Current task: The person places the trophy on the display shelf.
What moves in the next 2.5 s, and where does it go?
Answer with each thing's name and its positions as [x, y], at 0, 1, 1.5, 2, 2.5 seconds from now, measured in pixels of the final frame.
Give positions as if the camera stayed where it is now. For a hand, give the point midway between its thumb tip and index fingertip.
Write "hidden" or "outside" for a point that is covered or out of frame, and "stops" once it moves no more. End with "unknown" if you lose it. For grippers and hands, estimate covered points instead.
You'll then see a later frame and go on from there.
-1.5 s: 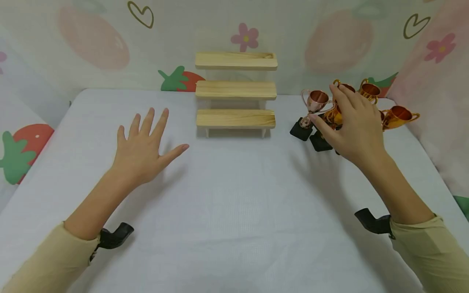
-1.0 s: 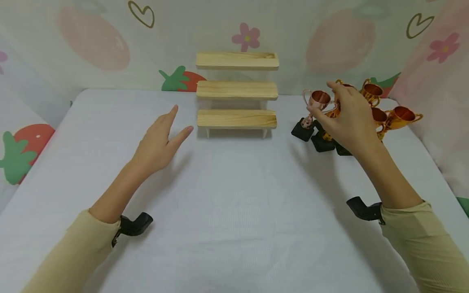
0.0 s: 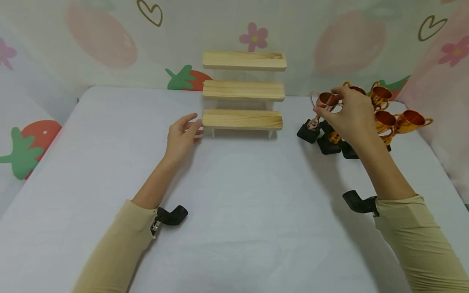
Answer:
rose-gold trophy: [317, 118] [318, 115] [319, 110] [317, 103] [315, 96]
left hand: [198, 119] [206, 124] stops
right hand: [314, 104] [317, 102] [318, 96] [315, 90] [313, 82]

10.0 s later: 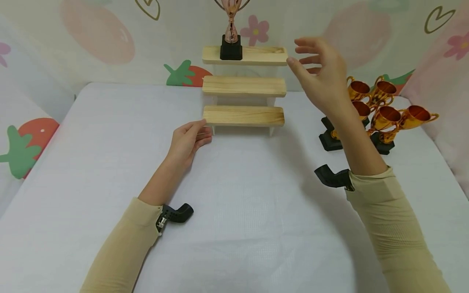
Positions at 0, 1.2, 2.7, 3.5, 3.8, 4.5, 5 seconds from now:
right hand: [285, 57] [316, 87] [347, 102] [346, 105] [344, 107] [343, 109] [341, 111]

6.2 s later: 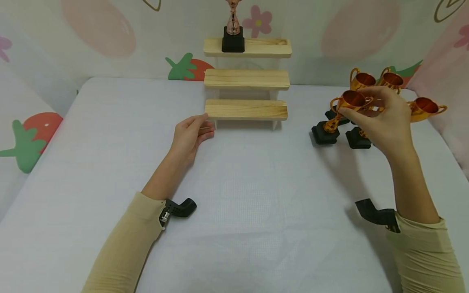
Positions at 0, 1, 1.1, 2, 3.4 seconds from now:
gold trophy: [338, 118] [330, 114] [328, 113] [320, 88] [307, 41]
right hand: [339, 104] [330, 100] [330, 98] [320, 71] [308, 17]

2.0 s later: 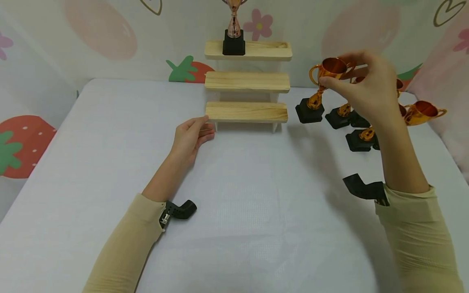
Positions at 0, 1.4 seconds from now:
gold trophy: [320, 91] [307, 44]
right hand: [321, 74] [309, 21]

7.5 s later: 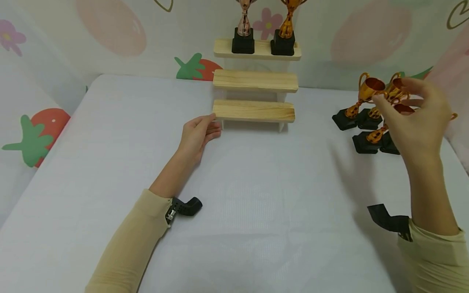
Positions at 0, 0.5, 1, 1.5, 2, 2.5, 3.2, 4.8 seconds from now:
gold trophy: [383, 129] [383, 129] [383, 129] [383, 129] [383, 129] [380, 128] [377, 131] [357, 122]
right hand: [375, 92] [387, 100] [396, 108] [390, 115] [386, 113] [386, 113] [380, 115] [357, 108]

